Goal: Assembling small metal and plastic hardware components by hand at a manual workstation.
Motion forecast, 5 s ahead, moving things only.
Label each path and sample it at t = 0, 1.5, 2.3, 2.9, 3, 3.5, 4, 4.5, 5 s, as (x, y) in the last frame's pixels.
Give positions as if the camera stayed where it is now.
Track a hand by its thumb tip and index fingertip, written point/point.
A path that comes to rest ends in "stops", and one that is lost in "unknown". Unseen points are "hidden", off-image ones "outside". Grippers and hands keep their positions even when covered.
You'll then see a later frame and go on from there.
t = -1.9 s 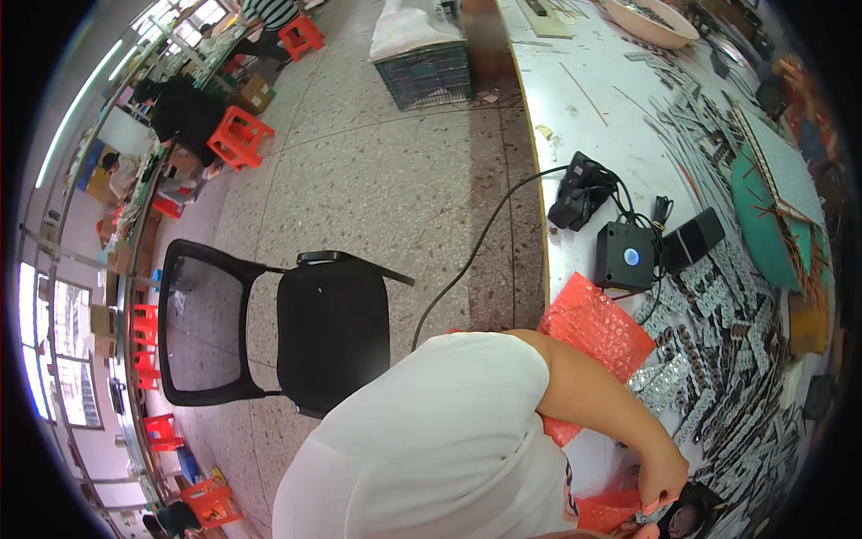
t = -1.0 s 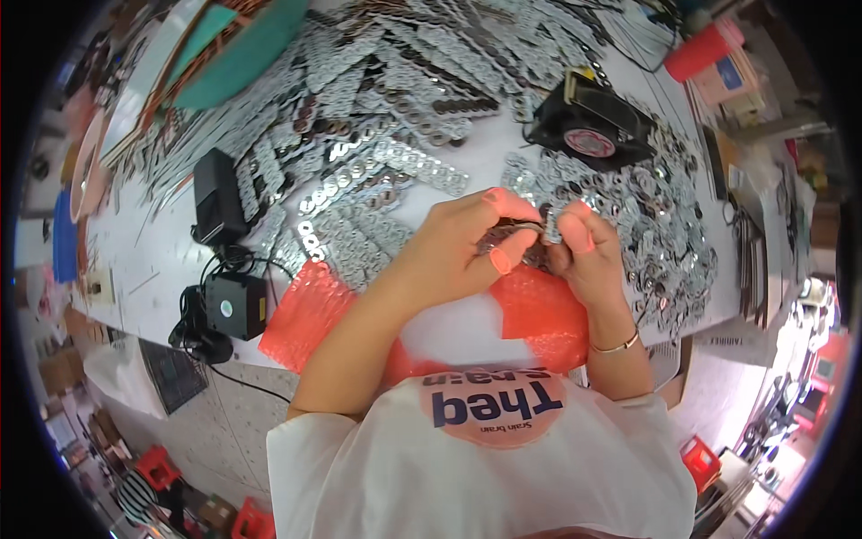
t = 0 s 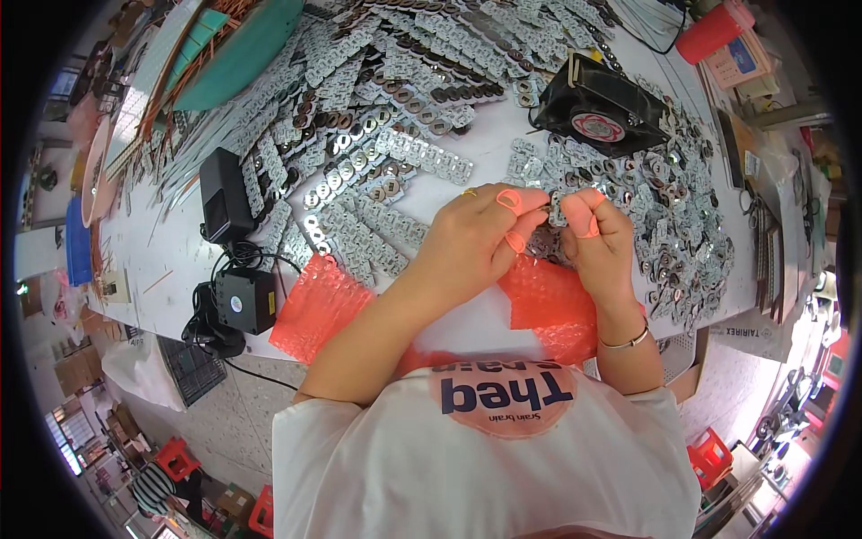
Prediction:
silver strip of linked metal components: (550, 212) (586, 178) (516, 229) (531, 214) (532, 211) (531, 212) (524, 219) (542, 217) (544, 219)
left hand: (530, 222)/(535, 201) (577, 213)/(571, 186) (525, 237)/(518, 214) (512, 223)/(516, 206) (513, 220)/(513, 201) (521, 218)/(525, 197) (521, 226)/(520, 206) (523, 231)/(527, 210) (529, 230)/(532, 213)
right hand: (569, 202)/(562, 219) (613, 165)/(605, 180) (555, 229)/(548, 232) (548, 216)/(547, 228) (549, 213)/(548, 227) (560, 212)/(557, 218) (554, 228)/(551, 230) (564, 214)/(562, 231) (563, 213)/(559, 229)

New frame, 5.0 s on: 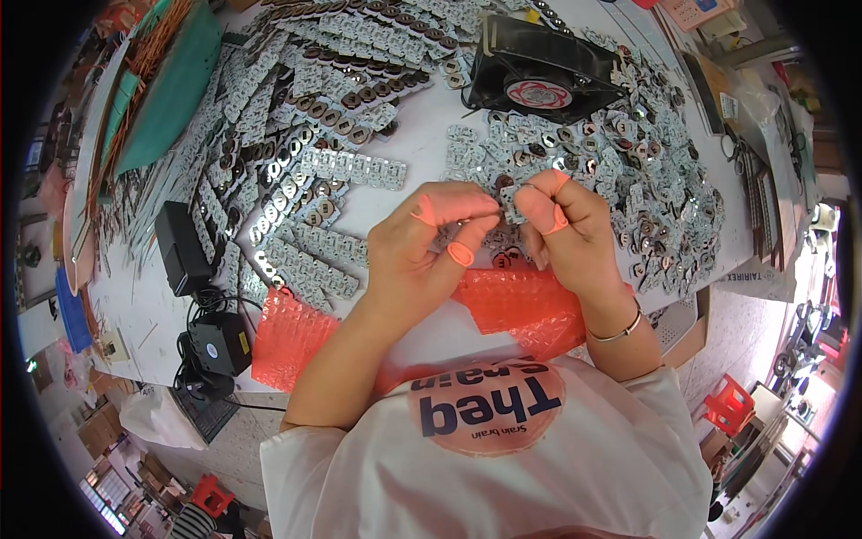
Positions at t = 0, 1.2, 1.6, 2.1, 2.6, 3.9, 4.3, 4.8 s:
silver strip of linked metal components: (501, 208) (499, 210) (498, 214) (505, 210) (508, 206) (508, 228) (507, 234) (515, 201)
left hand: (486, 223)/(484, 204) (489, 218)/(485, 190) (487, 222)/(483, 195) (492, 230)/(482, 201) (485, 218)/(479, 195) (490, 236)/(501, 206) (490, 231)/(497, 206) (507, 236)/(489, 203)
right hand: (522, 197)/(522, 214) (534, 202)/(532, 198) (529, 208)/(527, 206) (527, 207)/(527, 222) (524, 205)/(532, 222) (523, 216)/(522, 229) (518, 218)/(522, 230) (547, 172)/(539, 188)

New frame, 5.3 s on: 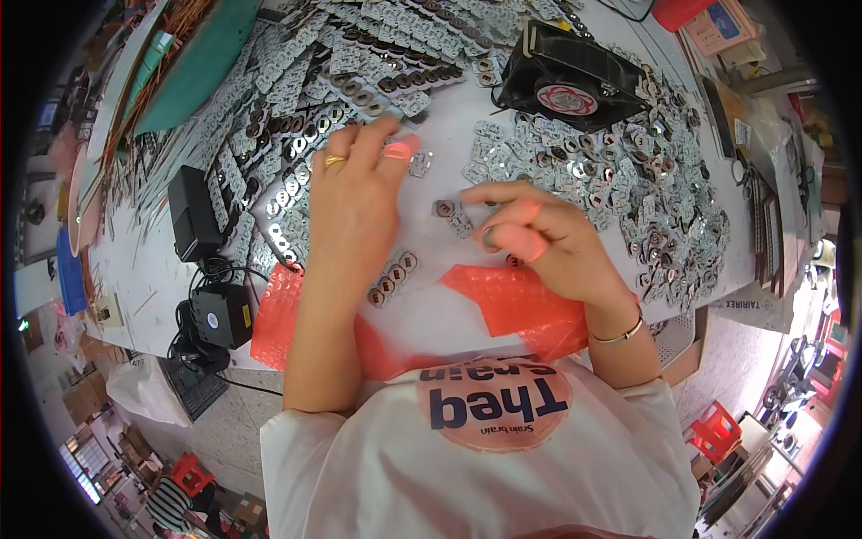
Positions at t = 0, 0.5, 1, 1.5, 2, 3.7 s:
silver strip of linked metal components: (409, 160) (427, 185) (435, 167) (484, 224) (470, 231) (490, 203)
left hand: (379, 183)/(413, 140) (422, 187)/(424, 180) (434, 183)/(412, 171) (483, 233)/(480, 206) (472, 242)/(469, 231) (492, 216)/(490, 191)
right hand: (517, 219)/(506, 226) (484, 243)/(492, 240) (482, 276)/(486, 268) (536, 201)/(524, 211) (521, 231)/(519, 221) (549, 194)/(544, 191)

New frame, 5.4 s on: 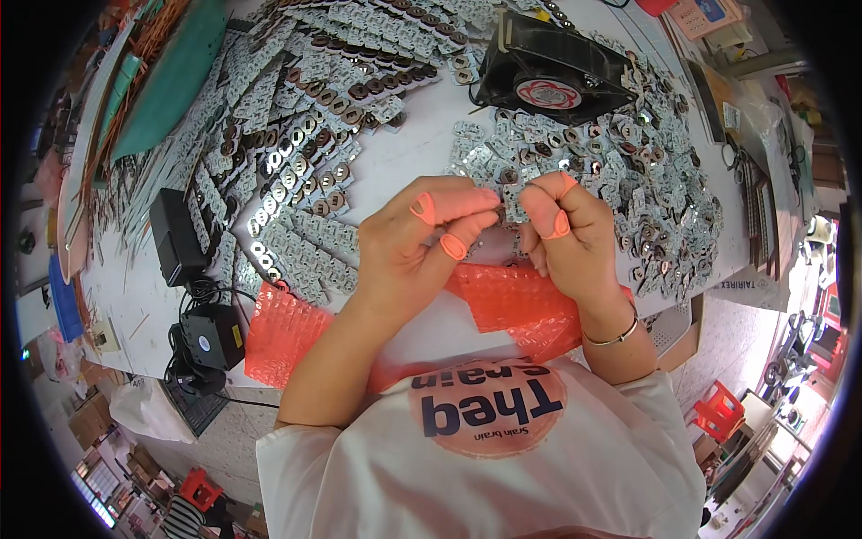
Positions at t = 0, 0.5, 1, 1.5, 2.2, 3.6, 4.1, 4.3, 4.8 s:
silver strip of linked metal components: (498, 206) (470, 211) (474, 217) (472, 224) (487, 220) (482, 210) (502, 233) (503, 212) (498, 209)
left hand: (484, 223)/(486, 200) (475, 218)/(473, 188) (476, 227)/(475, 203) (478, 232)/(474, 207) (492, 238)/(486, 202) (486, 222)/(487, 194) (482, 242)/(478, 216) (482, 228)/(481, 203) (479, 219)/(476, 197)
right hand: (527, 200)/(523, 216) (537, 197)/(532, 186) (530, 212)/(524, 206) (519, 226)/(519, 217) (535, 203)/(532, 224) (534, 210)/(536, 214) (519, 228)/(514, 243) (520, 203)/(522, 217) (519, 200)/(515, 214)

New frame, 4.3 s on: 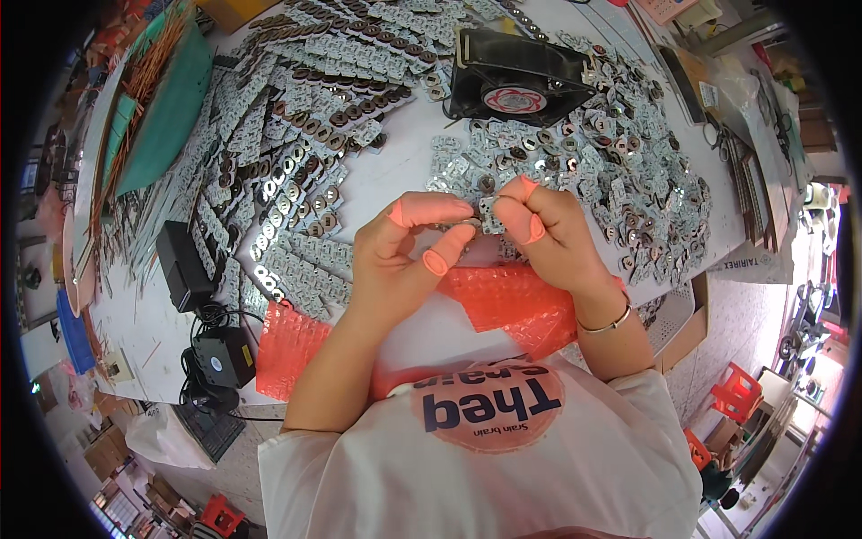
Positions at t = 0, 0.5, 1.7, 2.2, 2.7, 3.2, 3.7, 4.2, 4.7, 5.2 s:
silver strip of linked metal components: (481, 217) (476, 215) (476, 241) (481, 224) (484, 220) (474, 217) (485, 229) (488, 209) hidden hidden
long silver strip of linked metal components: (319, 252) (319, 252) (319, 252) (319, 252) (319, 252) (319, 252) (319, 252) (319, 252) (336, 249) (352, 246)
left hand: (463, 234)/(458, 210) (459, 226)/(453, 206) (466, 248)/(458, 224) (463, 239)/(460, 218) (465, 235)/(462, 219) (467, 228)/(471, 206) (467, 239)/(476, 209) (483, 241)/(466, 211) (379, 236)/(391, 199) (368, 254)/(359, 228)
right hand: (496, 207)/(502, 220) (495, 204)/(494, 217) (489, 237)/(492, 238) (495, 210)/(499, 228) (496, 206)/(497, 223) (516, 198)/(513, 199) (497, 217)/(498, 230) (502, 198)/(499, 215) (475, 273)/(474, 260) (475, 269)/(484, 262)

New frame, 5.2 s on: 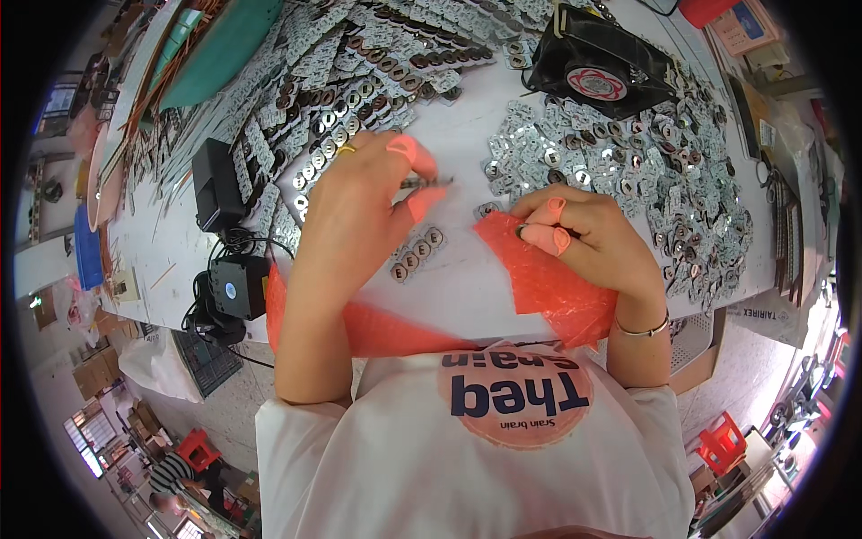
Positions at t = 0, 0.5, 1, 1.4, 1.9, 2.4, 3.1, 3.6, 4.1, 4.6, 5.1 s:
long silver strip of linked metal components: (420, 182) (529, 158) (526, 171) (515, 182) (530, 203) (550, 177) (561, 174) (555, 176) (531, 194) (538, 187) (551, 176)
left hand: (423, 202)/(421, 172) (484, 169)/(483, 137) (478, 176)/(484, 150) (480, 187)/(492, 162) (515, 212)/(515, 200) (528, 199)/(525, 178) (532, 192)/(538, 170) (529, 198)/(534, 169) (537, 213)/(533, 188) (537, 207)/(539, 180) (533, 195)/(532, 171)
right hand: (530, 240)/(538, 236) (574, 193)/(566, 204) (596, 172)/(576, 175) (574, 190)/(565, 194) (562, 199)/(559, 208) (569, 186)/(568, 196) (580, 175)/(574, 188) (587, 178)/(578, 171) (567, 211)/(568, 215) (576, 187)/(576, 207) (570, 185)/(569, 206)

